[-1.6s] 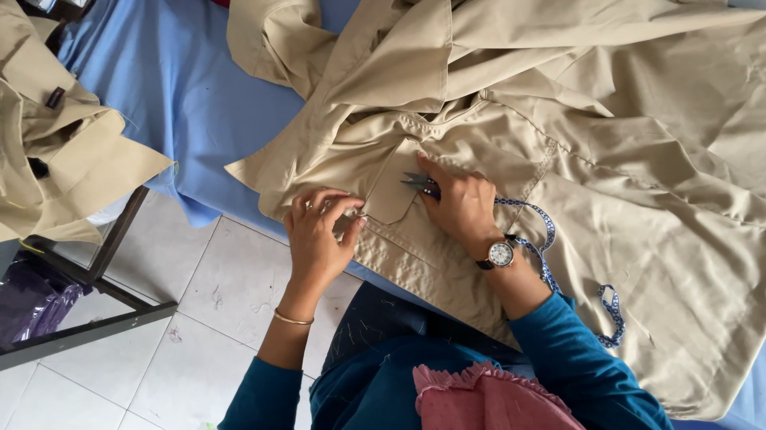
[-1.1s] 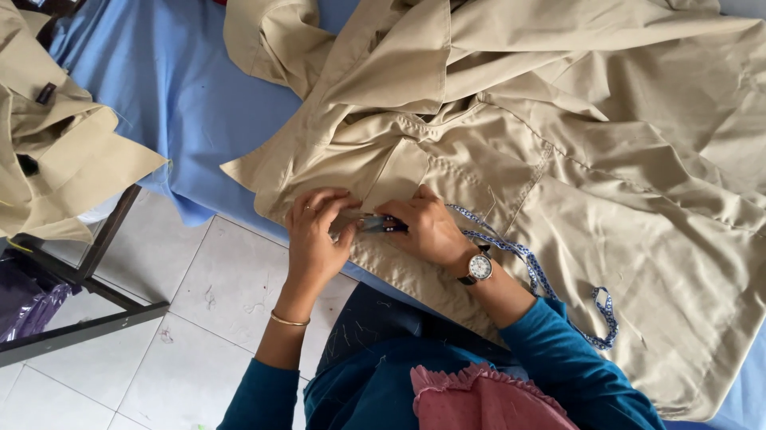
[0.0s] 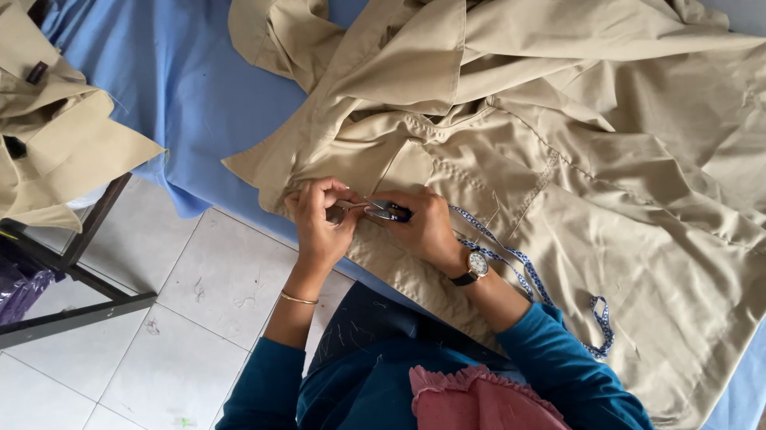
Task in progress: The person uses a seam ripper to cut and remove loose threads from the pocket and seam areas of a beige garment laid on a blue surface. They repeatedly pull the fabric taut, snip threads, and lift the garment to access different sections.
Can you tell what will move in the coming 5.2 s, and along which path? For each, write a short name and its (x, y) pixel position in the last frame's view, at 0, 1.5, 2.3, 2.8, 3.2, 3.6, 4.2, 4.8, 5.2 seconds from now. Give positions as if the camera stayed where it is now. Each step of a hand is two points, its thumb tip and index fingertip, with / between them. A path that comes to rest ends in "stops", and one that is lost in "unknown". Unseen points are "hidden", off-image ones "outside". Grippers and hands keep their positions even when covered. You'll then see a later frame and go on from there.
beige collared shirt: (539, 149) (547, 175) (553, 161) (560, 157) (559, 151) (547, 150) (544, 135) stops
black thread snips with blue patterned lanyard: (390, 211) (497, 162) (479, 167) (491, 163) (484, 162) (475, 154) (454, 133) stops
left hand: (368, 203)/(344, 189) (432, 118)/(431, 117) (404, 73)/(410, 80) (396, 13)/(397, 31) (426, 107)/(417, 85) (421, 132)/(414, 125) (419, 126)/(416, 132) stops
right hand: (370, 215)/(366, 196) (480, 157)/(468, 147) (460, 162)/(462, 149) (468, 161)/(468, 162) (462, 161)/(465, 165) (456, 156)/(465, 151) (443, 141)/(456, 135) (439, 137)/(457, 136) (441, 132)/(461, 140)

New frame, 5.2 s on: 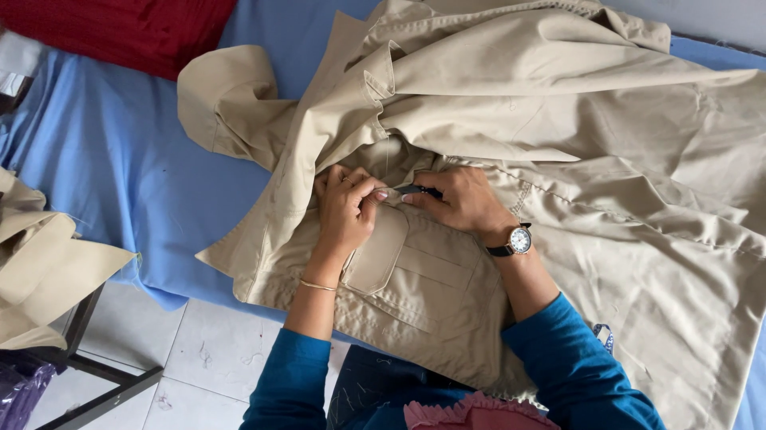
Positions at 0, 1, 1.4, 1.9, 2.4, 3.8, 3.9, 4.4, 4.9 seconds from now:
beige collared shirt: (512, 177) (511, 178) (512, 177) (517, 185) (520, 182) (528, 225) (532, 229) (538, 231) (541, 241)
black thread snips with blue patterned lanyard: (416, 190) (416, 189) (423, 183) (414, 185) (450, 227) outside outside (548, 310) (557, 315)
left hand: (387, 190)/(384, 196) (389, 190)/(384, 195) (387, 191)/(383, 197) (377, 194)/(378, 197) (379, 185)/(389, 184) (417, 364)/(411, 357) (433, 347)/(399, 323) (372, 335)/(370, 329) (455, 346)/(443, 321)
right hand: (406, 194)/(428, 197) (404, 197)/(421, 198) (407, 189)/(416, 186) (400, 189)/(397, 180) (425, 254)/(415, 263) outside (741, 331)/(755, 330) (526, 304)/(520, 298) (531, 297)/(530, 316)

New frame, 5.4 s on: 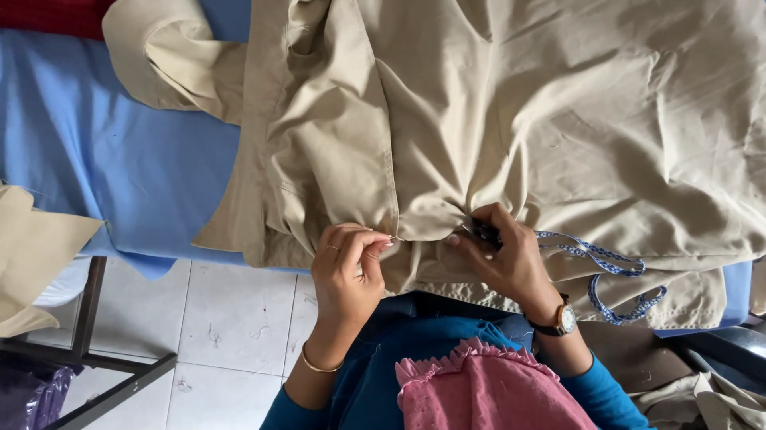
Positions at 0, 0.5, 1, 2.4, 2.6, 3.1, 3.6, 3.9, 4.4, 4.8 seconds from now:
beige collared shirt: (497, 137) (499, 140) (508, 137) (513, 137) (513, 134) (515, 133) (499, 138) (497, 141) (492, 138) (488, 127)
black thread snips with blue patterned lanyard: (482, 231) (417, 246) (412, 245) (614, 360) (564, 368) (569, 299) (461, 199) (457, 206) (618, 234) (557, 285)
left hand: (389, 235)/(385, 240) (388, 238)/(386, 246) (378, 246)/(388, 256) (366, 189)/(346, 203) (358, 129)/(340, 170) (357, 156)/(339, 149) (364, 218)/(357, 220) (334, 221)/(350, 233) (356, 263)/(341, 282) (307, 133)/(266, 87)
right hand: (457, 242)/(472, 223) (415, 253)/(428, 245) (411, 257)/(425, 253) (584, 360)/(578, 365) (546, 368)/(554, 381) (534, 286)/(536, 284) (452, 203)/(457, 183) (450, 208)/(451, 193) (577, 248)/(580, 260) (523, 284)/(515, 286)

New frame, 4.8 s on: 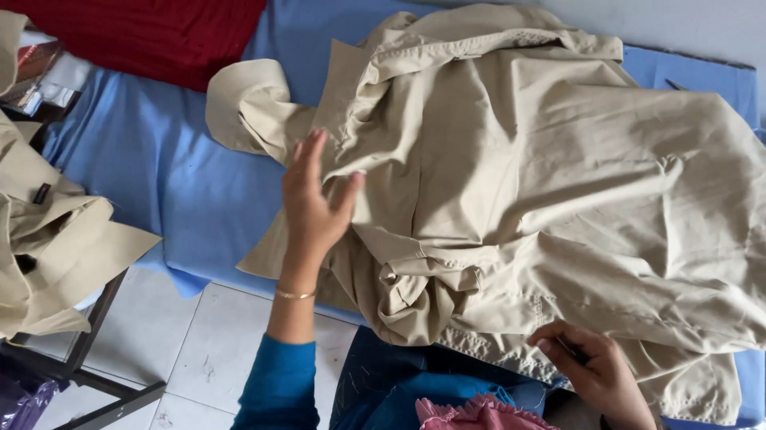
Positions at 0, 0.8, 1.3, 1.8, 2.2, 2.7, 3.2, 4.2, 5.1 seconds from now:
beige collared shirt: (521, 197) (482, 179) (485, 167) (482, 168) (475, 165) (476, 160) (482, 166) (470, 150) (474, 147)
black thread snips with blue patterned lanyard: (573, 349) (413, 122) (408, 124) (403, 124) (400, 124) (376, 108) (380, 116) (361, 114) (354, 114)
left hand: (367, 183)/(339, 143) (405, 230)/(405, 210) (363, 121)/(336, 105) (352, 127)/(345, 128) (321, 113)/(320, 117) (338, 114)/(327, 98) (344, 112)/(341, 112) (339, 105)/(333, 106) (337, 109)/(334, 111)
right hand: (541, 344)/(532, 345) (394, 122)/(387, 124) (390, 125)/(382, 126) (384, 128)/(381, 129) (381, 127)/(379, 129) (353, 111)/(371, 107) (361, 117)/(383, 113) (355, 120)/(367, 110) (346, 121)/(363, 111)

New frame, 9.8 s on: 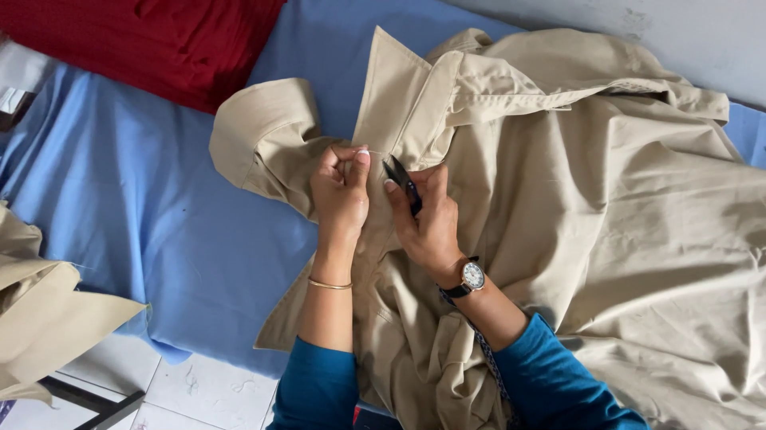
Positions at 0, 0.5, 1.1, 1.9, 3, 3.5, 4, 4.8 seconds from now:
beige collared shirt: (557, 239) (559, 237) (559, 237) (559, 239) (569, 239) (575, 239) (572, 236) (569, 236)
black thread snips with blue patterned lanyard: (403, 182) (404, 180) (404, 180) (427, 167) (457, 149) (462, 144) (447, 153) (423, 163)
left hand: (364, 153)/(363, 153) (363, 154)/(364, 155) (362, 153)/(363, 156) (361, 150)/(362, 156) (258, 166)/(217, 143) (418, 155)/(413, 148) (395, 148)/(388, 154) (401, 143)/(398, 150)
right hand: (391, 187)/(412, 180) (396, 184)/(413, 179) (395, 182)/(410, 178) (409, 172)/(427, 150) (429, 147)/(430, 146) (442, 138)/(429, 139) (436, 157)/(438, 162) (418, 175)/(441, 190)

